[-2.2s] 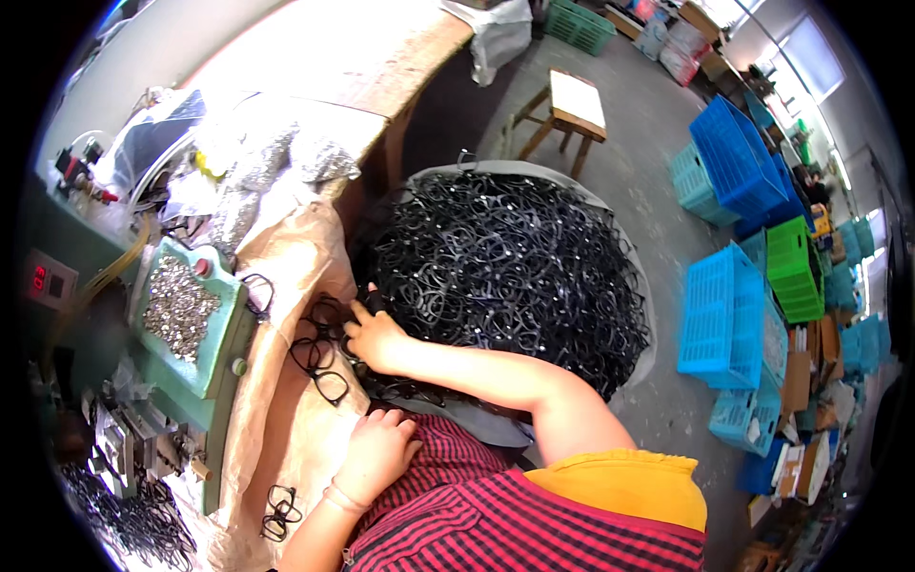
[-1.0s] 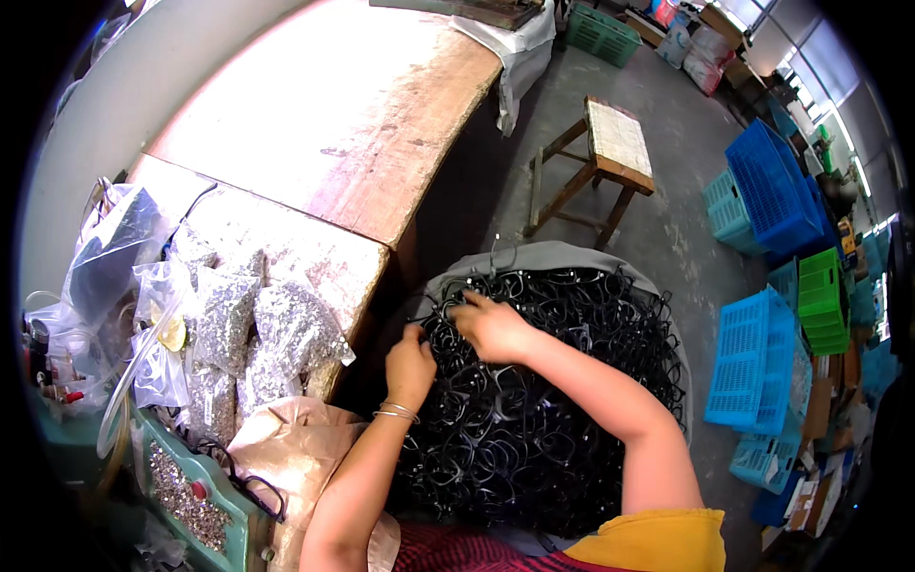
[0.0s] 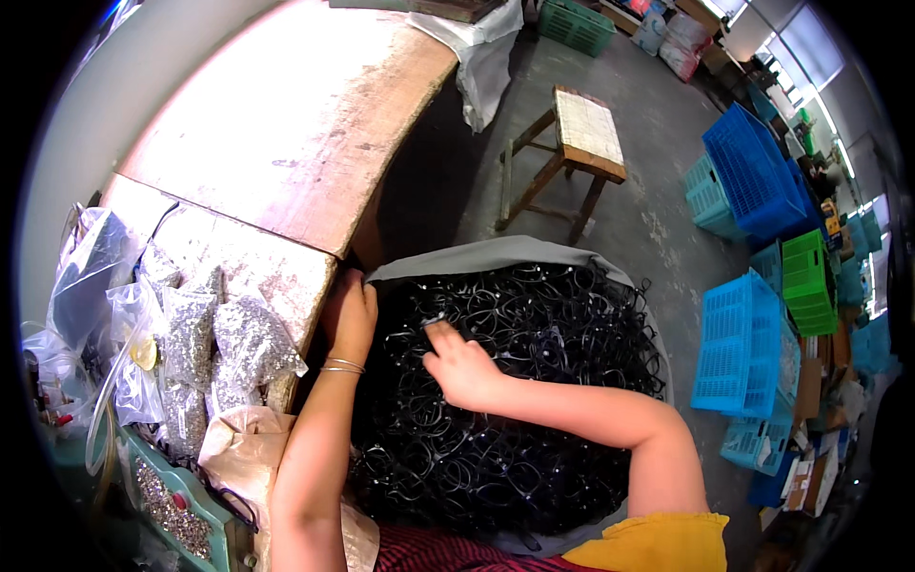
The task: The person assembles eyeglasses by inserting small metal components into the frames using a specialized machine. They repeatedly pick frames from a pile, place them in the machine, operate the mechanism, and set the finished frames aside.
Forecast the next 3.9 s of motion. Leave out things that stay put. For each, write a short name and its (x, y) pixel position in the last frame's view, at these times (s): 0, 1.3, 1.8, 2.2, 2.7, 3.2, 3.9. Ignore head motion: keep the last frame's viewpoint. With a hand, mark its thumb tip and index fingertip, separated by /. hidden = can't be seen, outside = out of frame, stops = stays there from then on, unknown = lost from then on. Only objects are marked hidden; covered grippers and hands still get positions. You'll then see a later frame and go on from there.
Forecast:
brown paper sheet: (260, 472) (260, 472) (260, 472) (260, 472) (289, 506) (297, 509) (351, 559)
large sack of black eyeglass frames: (508, 393) (507, 402) (513, 409) (513, 448) outside stops
left hand: (368, 287)/(363, 281) (365, 275)/(368, 269) (359, 273)/(361, 271) (379, 293)/(377, 289) (369, 544)/(350, 531) (298, 549)/(293, 548) outside
right hand: (444, 374)/(438, 359) (447, 326)/(436, 312) (488, 372)/(484, 367) (486, 312)/(482, 296) (390, 525)/(379, 520) (439, 475)/(428, 470) (522, 444)/(509, 442)

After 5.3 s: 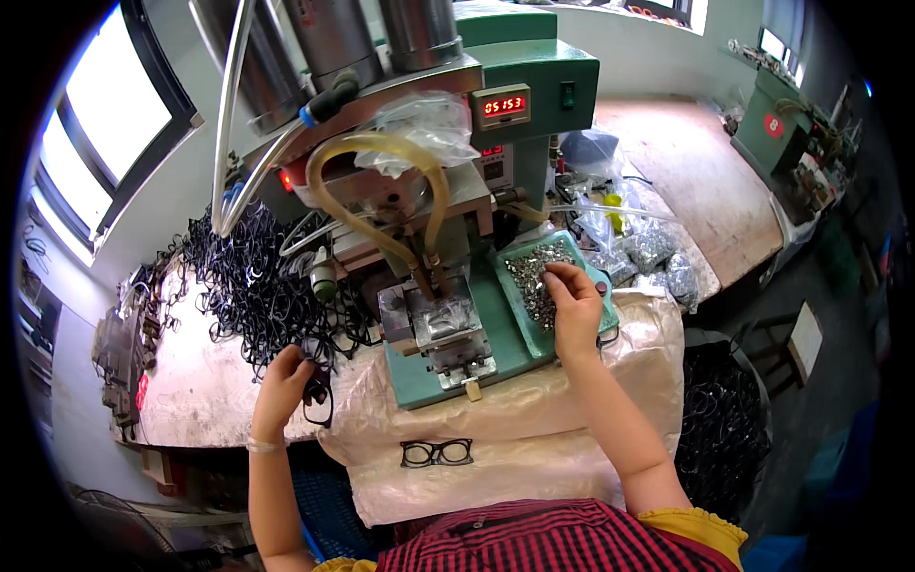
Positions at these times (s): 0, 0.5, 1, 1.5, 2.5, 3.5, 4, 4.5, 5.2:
black eyeglass frame: (316, 389) (328, 351) (362, 335) (430, 351) (392, 469) stops
black eyeglass frame: hidden hidden hidden hidden (305, 344) (299, 355) (472, 375) (430, 460) (430, 460)
left hand: (311, 363)/(313, 369) (300, 363)/(305, 350) (337, 319)/(339, 312) (445, 395)/(445, 368) (305, 347)/(301, 331) (297, 345)/(289, 327) (475, 388)/(476, 373) (376, 423)/(365, 417) (335, 319)/(326, 320)
right hand: (549, 278)/(550, 269) (469, 315)/(473, 292) (456, 327)/(463, 276) (557, 281)/(561, 272) (526, 276)/(525, 265) (455, 306)/(466, 264) (558, 299)/(562, 286) (597, 277)/(595, 269) (608, 320)/(608, 312)

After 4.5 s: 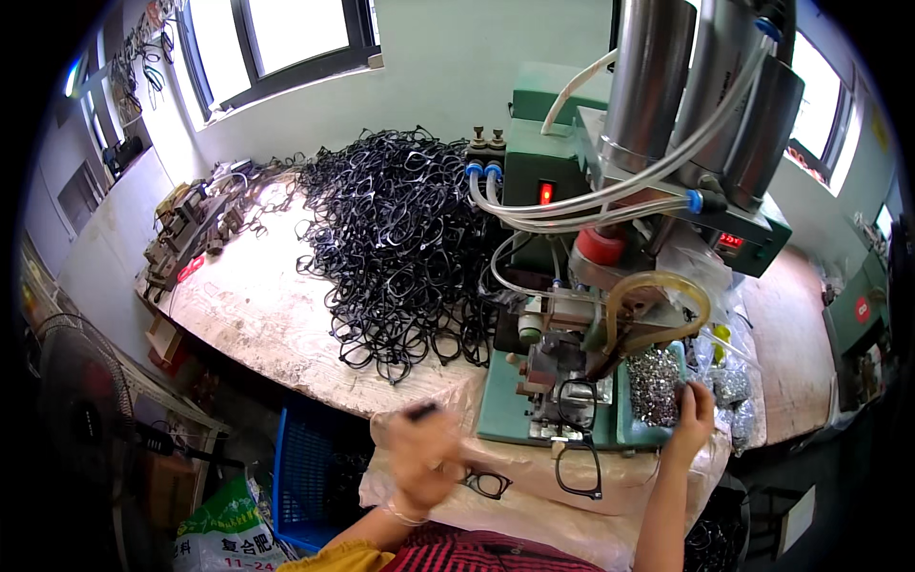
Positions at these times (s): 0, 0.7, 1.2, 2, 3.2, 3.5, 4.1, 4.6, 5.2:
black eyeglass frame: hidden (431, 318) (411, 342) (542, 436) (494, 479) (482, 489) stops
black eyeglass frame: hidden hidden hidden hidden hidden (393, 323) (423, 341) (549, 433) (564, 439)
left hand: (464, 439)/(461, 431) (443, 318)/(432, 314) (433, 316)/(435, 320) (562, 446)/(579, 438) (394, 299)/(387, 286) (394, 308)/(401, 301) (456, 347)/(464, 337) (559, 441)/(571, 435) (467, 444)/(473, 437)
right hand: (686, 391)/(688, 383) (677, 430)/(681, 423) (598, 371)/(615, 352) (639, 388)/(649, 372) (633, 371)/(641, 363) (639, 406)/(644, 397) (594, 368)/(619, 334) (636, 389)/(644, 373) (670, 390)/(670, 379)

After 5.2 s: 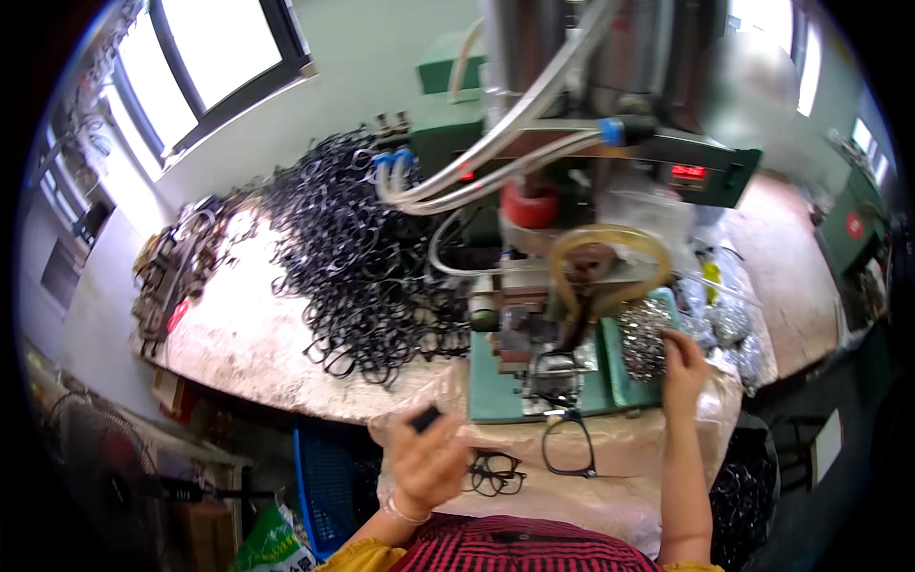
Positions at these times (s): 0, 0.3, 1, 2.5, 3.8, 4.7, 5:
black eyeglass frame: hidden hidden hidden (542, 415) hidden (519, 472) (519, 472)
black eyeglass frame: hidden hidden hidden hidden hidden (415, 317) (417, 350)
left hand: (456, 437)/(459, 429) (350, 327)/(348, 321) (355, 293)/(347, 287) (559, 422)/(570, 411) (340, 316)/(337, 297) (429, 281)/(438, 272) (463, 341)/(482, 340)
right hand: (666, 343)/(664, 332) (633, 324)/(635, 314) (598, 366)/(599, 353) (643, 351)/(649, 337) (624, 345)/(628, 336) (569, 340)/(591, 300) (581, 369)/(600, 323)

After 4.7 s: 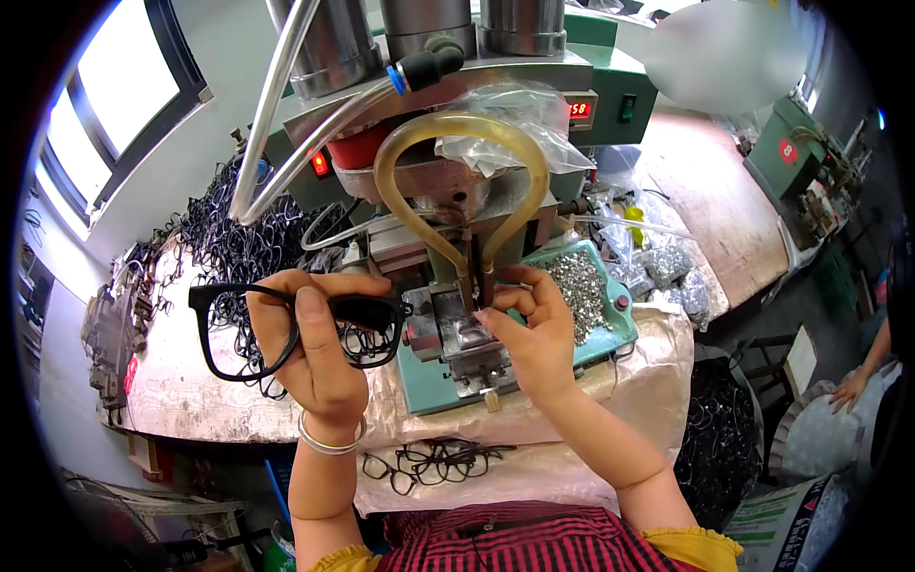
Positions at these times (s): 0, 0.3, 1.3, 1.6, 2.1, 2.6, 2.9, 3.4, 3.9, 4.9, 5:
black eyeglass frame: (296, 329) (305, 363) (488, 394) (488, 394) (488, 394) (488, 394) (488, 394) hidden hidden hidden hidden
black eyeglass frame: hidden hidden hidden hidden (289, 364) (315, 363) (328, 319) (483, 390) stops
left hand: (302, 289)/(313, 277) (349, 343)/(373, 338) (482, 463)/(516, 492) outside (298, 351)/(293, 369) (283, 331)/(309, 322) (366, 336)/(356, 317) (491, 401)/(501, 388) (341, 388)/(336, 376) (308, 333)/(324, 337) (333, 350)/(331, 333)
right hand: (482, 316)/(500, 270) (500, 343)/(510, 291) (574, 290)/(577, 287) (571, 277)/(573, 273) (584, 301)/(583, 292) (496, 313)/(511, 270) (483, 322)/(497, 267) (569, 307)/(575, 297) (580, 295)/(581, 288) (507, 309)/(514, 283) (498, 314)/(513, 279)

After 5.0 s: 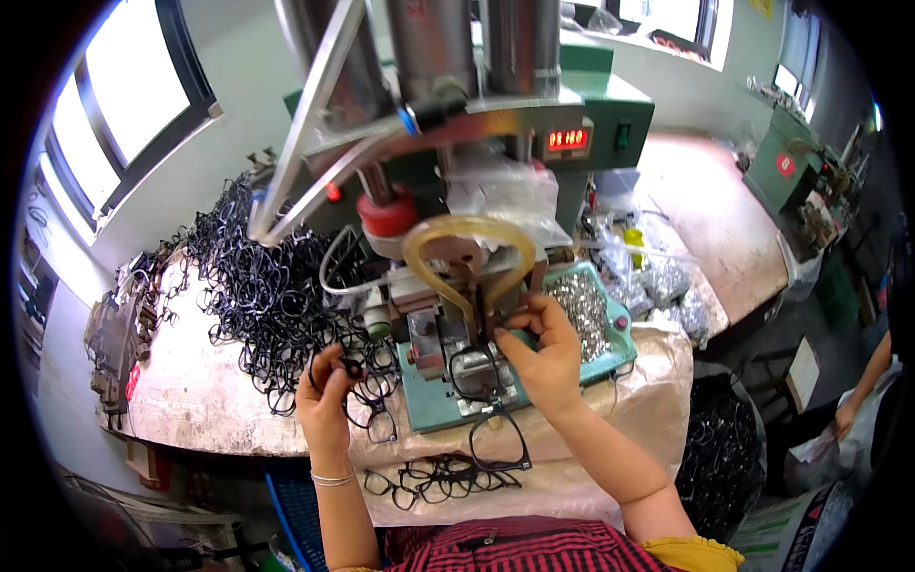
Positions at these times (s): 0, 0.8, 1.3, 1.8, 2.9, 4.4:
black eyeglass frame: (333, 372) (302, 339) (311, 336) (399, 424) (515, 401) (515, 401)
left hand: (337, 364)/(336, 348) (312, 319)/(346, 321) (309, 318)/(349, 323) (386, 379)/(428, 396) (322, 411)/(320, 406) (339, 343)/(343, 325)
right hand: (499, 329)/(513, 296) (469, 336)/(496, 284) (471, 336)/(501, 287) (516, 354)/(520, 310) (577, 322)/(582, 313) (474, 335)/(490, 283)

